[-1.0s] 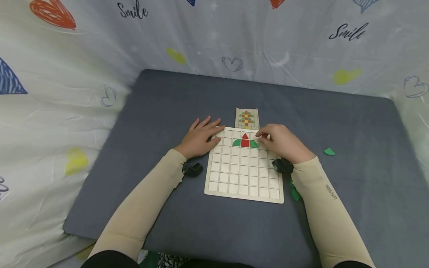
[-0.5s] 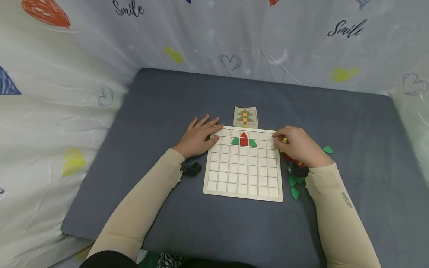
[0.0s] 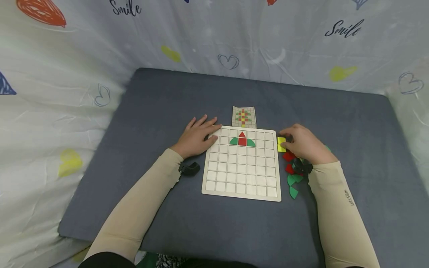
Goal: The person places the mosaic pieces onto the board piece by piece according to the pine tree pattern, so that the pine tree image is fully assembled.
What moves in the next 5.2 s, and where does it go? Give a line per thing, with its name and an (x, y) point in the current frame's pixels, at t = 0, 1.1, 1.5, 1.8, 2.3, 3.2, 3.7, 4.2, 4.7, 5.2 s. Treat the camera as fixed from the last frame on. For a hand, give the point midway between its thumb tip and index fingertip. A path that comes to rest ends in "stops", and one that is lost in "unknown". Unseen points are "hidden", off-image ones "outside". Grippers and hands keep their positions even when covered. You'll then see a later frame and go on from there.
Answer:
yellow square tile: (281, 141) (280, 138) (269, 137) (255, 139) (247, 144) (242, 150) stops
right hand: (279, 139) (279, 137) (268, 137) (255, 139) (246, 144) (240, 148) (240, 149) (239, 149) (240, 151) (249, 148)

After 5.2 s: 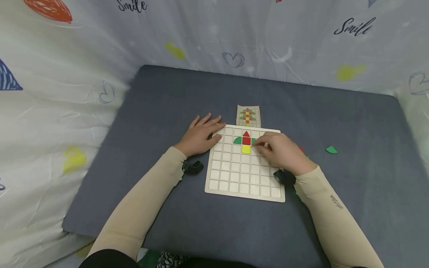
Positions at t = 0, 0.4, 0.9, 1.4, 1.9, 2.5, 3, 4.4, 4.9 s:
red square tile: (301, 150) (301, 150) (301, 150) (301, 150) (297, 152) (289, 151) (275, 148) (255, 150) (255, 151)
right hand: (254, 147) (269, 145) (286, 148) (291, 158) (293, 161) (283, 153) (272, 150) (254, 151) (254, 150)

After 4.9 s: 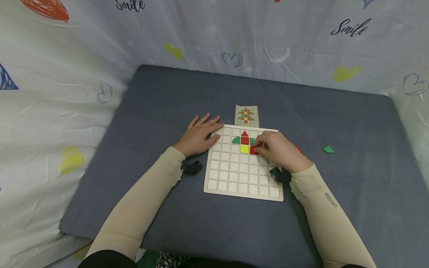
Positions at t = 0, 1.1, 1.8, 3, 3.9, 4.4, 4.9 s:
red square tile: hidden hidden (293, 152) (296, 153) (293, 145) (279, 140) (260, 138)
right hand: (253, 150) (262, 145) (284, 143) (296, 155) (293, 146) (280, 141) (261, 137)

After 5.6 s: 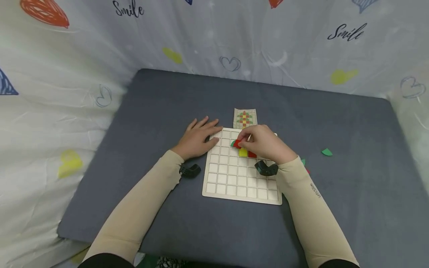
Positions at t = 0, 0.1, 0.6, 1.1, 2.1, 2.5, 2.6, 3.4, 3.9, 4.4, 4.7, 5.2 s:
red square tile: (238, 144) (237, 145) (234, 150) stops
right hand: (237, 144) (236, 145) (232, 149) (232, 150) (231, 152) (237, 147) (238, 146) (255, 147) (267, 149) (281, 152) (286, 161) (291, 177)

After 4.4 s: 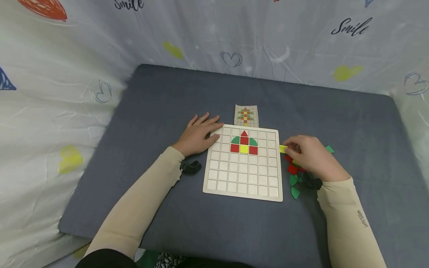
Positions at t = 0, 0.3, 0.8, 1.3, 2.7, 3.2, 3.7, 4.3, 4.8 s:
green quarter-circle tile: (293, 180) (293, 180) (293, 180) (293, 180) (286, 165) (274, 154) (268, 149) (264, 150) (262, 151)
right hand: (282, 150) (288, 158) (292, 174) (290, 183) (286, 168) (274, 157) (267, 150) (264, 150) (262, 151)

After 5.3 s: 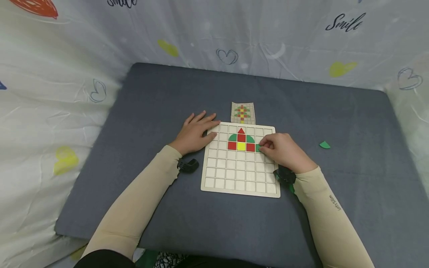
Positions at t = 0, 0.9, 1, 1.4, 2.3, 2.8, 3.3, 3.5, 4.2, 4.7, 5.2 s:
green quarter-circle tile: (292, 189) (292, 189) (292, 189) (292, 189) (292, 189) (292, 185) (287, 180) (287, 173) (270, 157) (260, 148) (249, 140)
right hand: (258, 149) (263, 153) (265, 154) (273, 163) (286, 184) (287, 189) (283, 183) (283, 175) (272, 157) (259, 148) (250, 138)

